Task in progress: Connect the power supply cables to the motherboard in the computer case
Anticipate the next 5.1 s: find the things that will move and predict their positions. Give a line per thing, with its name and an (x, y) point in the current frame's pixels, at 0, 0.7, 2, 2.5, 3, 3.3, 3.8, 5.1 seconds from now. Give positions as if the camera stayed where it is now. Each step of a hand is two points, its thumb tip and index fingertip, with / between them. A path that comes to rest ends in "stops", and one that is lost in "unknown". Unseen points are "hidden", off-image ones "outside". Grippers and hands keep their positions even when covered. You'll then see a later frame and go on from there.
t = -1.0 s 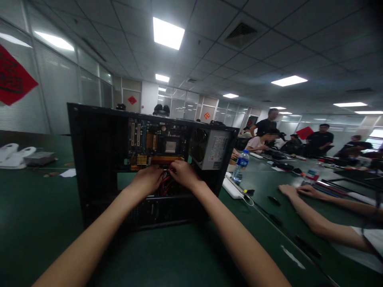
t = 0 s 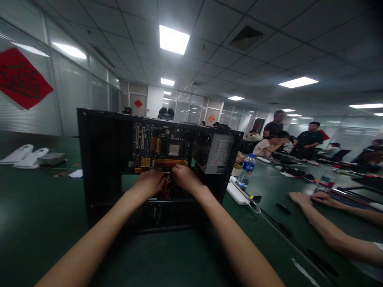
multicolored power cable bundle with black connector: (168, 184) (170, 184) hidden hidden hidden hidden hidden (167, 171)
left hand: (168, 178)/(169, 178) (170, 178)/(172, 177) (166, 185)/(170, 181) (171, 183)/(175, 182) (169, 184)/(173, 184) (170, 186)/(175, 185) (171, 187)/(176, 187) (169, 158)/(169, 163)
right hand: (177, 174)/(176, 176) (181, 174)/(180, 177) (169, 183)/(155, 174) (170, 182)/(159, 172) (171, 181)/(163, 174) (172, 183)/(164, 174) (174, 192)/(179, 199) (174, 158)/(174, 175)

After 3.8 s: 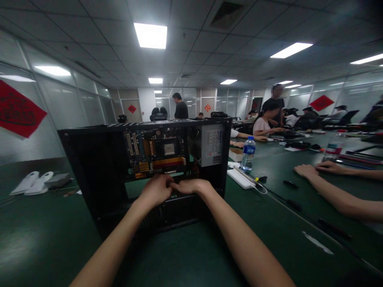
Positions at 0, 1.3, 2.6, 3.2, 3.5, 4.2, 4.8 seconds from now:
multicolored power cable bundle with black connector: hidden (163, 174) (166, 174) (169, 174) (171, 171) (174, 172) (171, 175)
left hand: (173, 187)/(179, 186) (163, 161)/(165, 165) (170, 168)/(170, 158) (167, 171)/(166, 155) (169, 166)/(163, 151) (171, 168)/(169, 153) (166, 178)/(170, 151)
right hand: (178, 191)/(184, 197) (167, 160)/(172, 176) (160, 179)/(168, 179) (164, 166)/(169, 174) (168, 159)/(171, 170) (169, 160)/(174, 170) (164, 177)/(171, 181)

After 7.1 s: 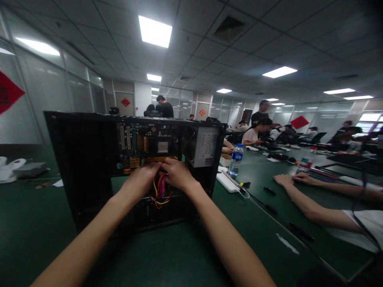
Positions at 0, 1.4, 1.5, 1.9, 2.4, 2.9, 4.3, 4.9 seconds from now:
left hand: (158, 173)/(167, 167) (160, 176)/(165, 171) (160, 176)/(165, 171) (160, 176)/(163, 172) (158, 175)/(161, 173) unknown
right hand: (166, 172)/(166, 171) (170, 175)/(169, 173) (171, 175)/(170, 173) (171, 175)/(170, 173) (170, 177)/(169, 174) (171, 178)/(169, 176) (168, 174)/(166, 174) (168, 173)/(165, 173)

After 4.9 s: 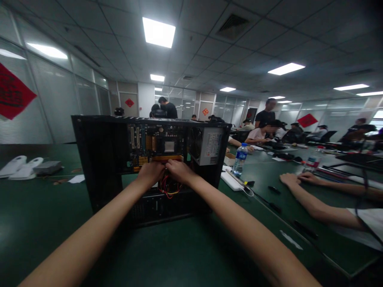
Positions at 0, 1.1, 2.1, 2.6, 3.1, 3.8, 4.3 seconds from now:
multicolored power cable bundle with black connector: (169, 182) (170, 181) (172, 181) (173, 182) (177, 182) (169, 193) (169, 193)
left hand: (169, 170)/(166, 173) (168, 172)/(167, 174) (168, 176)/(171, 175) (169, 174)/(170, 175) (173, 177)/(173, 175) (176, 177)/(178, 175) (174, 176)/(178, 175)

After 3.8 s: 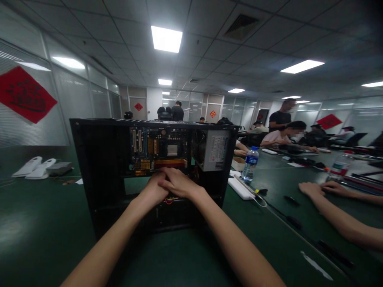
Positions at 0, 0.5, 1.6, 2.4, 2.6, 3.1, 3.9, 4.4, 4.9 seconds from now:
multicolored power cable bundle with black connector: (170, 199) (171, 198) (170, 198) (171, 194) (172, 194) (171, 194) (171, 190) (168, 178) (174, 173)
left hand: (178, 182)/(181, 180) (176, 181)/(181, 179) (173, 183)/(180, 180) (166, 181)/(174, 176) (165, 179)/(175, 176) (167, 178)/(177, 176) (171, 179)/(179, 178) (169, 159)/(172, 167) (165, 175)/(172, 166)
right hand: (163, 183)/(162, 175) (163, 181)/(164, 176) (164, 181)/(168, 180) (168, 193)/(171, 200) (171, 200)/(174, 204) (172, 201)/(169, 203) (173, 196)/(172, 196) (178, 162)/(171, 158) (186, 150)/(179, 149)

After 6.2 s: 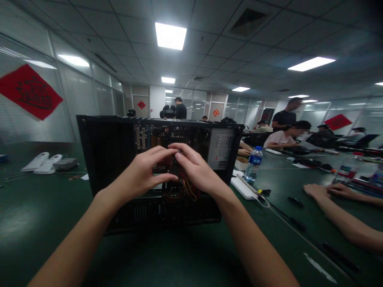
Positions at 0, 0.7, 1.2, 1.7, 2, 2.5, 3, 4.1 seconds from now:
multicolored power cable bundle with black connector: (183, 177) (184, 184) (183, 185) (183, 187) (183, 185) (174, 182) (178, 187) (171, 183)
left hand: (180, 179)/(183, 153) (177, 183)/(184, 163) (177, 186)/(186, 164) (178, 185)/(184, 165) (179, 188)/(185, 167) (171, 179)/(174, 162) (170, 176)/(177, 161) (178, 177)/(172, 187)
right hand: (180, 155)/(171, 149) (179, 181)/(168, 152) (179, 181)/(167, 154) (179, 181)/(166, 154) (182, 175)/(168, 156) (177, 172)/(166, 171) (174, 177)/(167, 174) (180, 175)/(179, 173)

